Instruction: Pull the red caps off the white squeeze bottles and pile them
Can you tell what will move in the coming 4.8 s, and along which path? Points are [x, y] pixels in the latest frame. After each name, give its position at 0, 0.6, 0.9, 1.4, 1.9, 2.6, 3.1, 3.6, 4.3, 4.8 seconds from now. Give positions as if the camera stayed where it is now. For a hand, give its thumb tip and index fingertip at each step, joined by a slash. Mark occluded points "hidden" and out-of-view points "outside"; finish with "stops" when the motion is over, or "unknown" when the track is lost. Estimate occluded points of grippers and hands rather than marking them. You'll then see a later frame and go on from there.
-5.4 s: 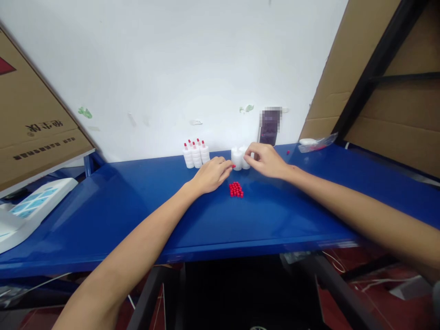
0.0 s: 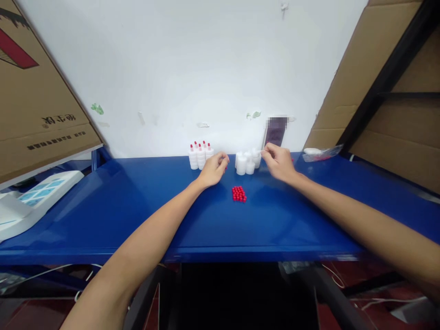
white squeeze bottle: [256, 159] [257, 161] [256, 161] [242, 168] [246, 167] [255, 158] stops
left hand: [227, 160]/[227, 164] [230, 162]/[226, 168] [228, 169]/[227, 173] [241, 163]/[239, 166] [243, 166]/[237, 170] [239, 169]/[226, 181] [232, 180]/[219, 185] [228, 179]/[223, 188] [226, 189]/[223, 189] [227, 186]/[229, 186]
right hand: [262, 152]/[268, 159] [257, 157]/[260, 163] [254, 157]/[258, 164] [243, 167]/[243, 168] [241, 170]/[236, 166] [252, 160]/[248, 152] [253, 151]/[252, 146] [252, 152]/[250, 154] [256, 154]/[252, 153] [242, 178]/[241, 184]

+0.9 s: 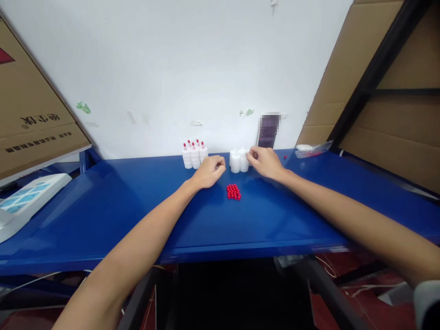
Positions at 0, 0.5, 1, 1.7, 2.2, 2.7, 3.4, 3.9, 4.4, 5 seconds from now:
white squeeze bottle: [250, 159] [236, 166] [240, 165] [249, 156] stops
left hand: [223, 168]/[222, 172] [235, 161]/[233, 165] [237, 164]/[231, 168] [233, 168]/[221, 179] [226, 179]/[214, 184] [223, 178]/[218, 187] [221, 188]/[218, 188] [222, 185]/[223, 185] [227, 184]/[225, 182] [210, 158]/[208, 153]
right hand: [248, 155]/[252, 161] [237, 165]/[237, 166] [235, 168]/[230, 164] [246, 158]/[242, 151] [246, 149]/[246, 144] [246, 150]/[244, 152] [250, 152]/[246, 151] [237, 176]/[236, 182] [236, 179]/[233, 183] [238, 183]/[227, 186]

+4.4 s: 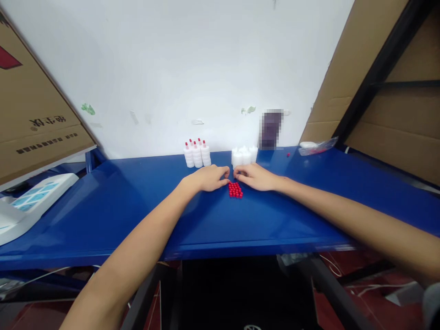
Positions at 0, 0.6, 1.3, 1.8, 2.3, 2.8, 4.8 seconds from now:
white squeeze bottle: [206, 156] [207, 156] [208, 155] [218, 159] [220, 160] [225, 164] [225, 168]
small red cap: [204, 142] [204, 141] [206, 142] [217, 146] [221, 148] [233, 160] [234, 163]
left hand: [229, 182]/[227, 180] [212, 156]/[210, 152] [212, 157]/[206, 146] [221, 159]/[218, 153] [224, 165]/[222, 151] [223, 171]/[231, 159] [226, 174]/[230, 166]
right hand: [238, 177]/[236, 181] [241, 181]/[229, 184] [239, 181]/[229, 184] [240, 182]/[229, 185] [239, 182]/[228, 186] [240, 177]/[232, 179] [245, 201]/[236, 190]

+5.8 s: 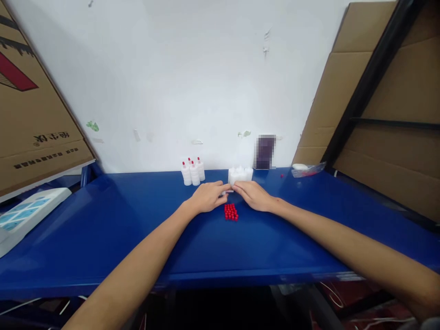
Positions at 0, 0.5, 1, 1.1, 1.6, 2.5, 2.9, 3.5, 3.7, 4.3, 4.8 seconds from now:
small red cap: [234, 187] [236, 190] [236, 195] [236, 195] [235, 195] hidden hidden [235, 202] [235, 202] [234, 200] [237, 200]
right hand: [233, 189]/[238, 196] [234, 196]/[235, 196] [235, 199]/[231, 197] [236, 199]/[230, 196] [237, 195]/[230, 194] [235, 200]/[229, 201] [238, 200]/[228, 201] [241, 203]/[231, 202] [240, 206]/[232, 205] [237, 202]/[233, 201] [238, 200]/[237, 202]

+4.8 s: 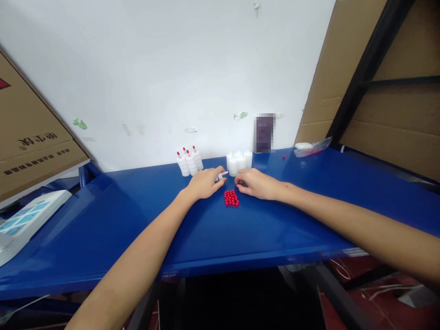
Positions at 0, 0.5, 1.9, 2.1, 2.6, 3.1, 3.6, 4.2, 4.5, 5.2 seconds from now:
white nozzle top: [225, 172] [225, 173] [225, 173] [225, 173] [225, 172] [226, 173] [232, 173] [251, 167] stops
left hand: [226, 179]/[223, 175] [225, 179]/[223, 175] [226, 179]/[223, 175] [226, 179]/[223, 175] [226, 179]/[223, 175] [224, 181]/[225, 177] [231, 181]/[231, 176] [231, 176]/[232, 169] [227, 176]/[228, 179] [227, 177]/[227, 181]
right hand: [238, 186]/[237, 188] [240, 187]/[238, 188] [236, 186]/[230, 187] [236, 187]/[228, 188] [239, 189]/[227, 192] [238, 185]/[228, 184] [236, 178]/[230, 173] [252, 163]/[249, 166] [256, 166]/[254, 167] [254, 167]/[247, 162]

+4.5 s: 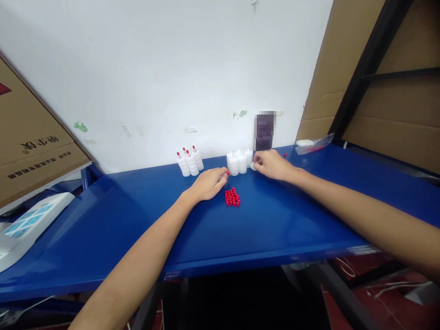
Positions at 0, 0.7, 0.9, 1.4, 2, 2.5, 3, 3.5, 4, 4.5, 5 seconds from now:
right hand: [257, 164]/[255, 166] [256, 166]/[248, 161] [255, 166]/[247, 160] [255, 166]/[247, 159] [253, 164]/[247, 159] [256, 167]/[252, 162] [252, 172]/[252, 165] [255, 171]/[258, 170] [252, 179]/[260, 183] [237, 176]/[238, 182] [226, 177]/[235, 183]

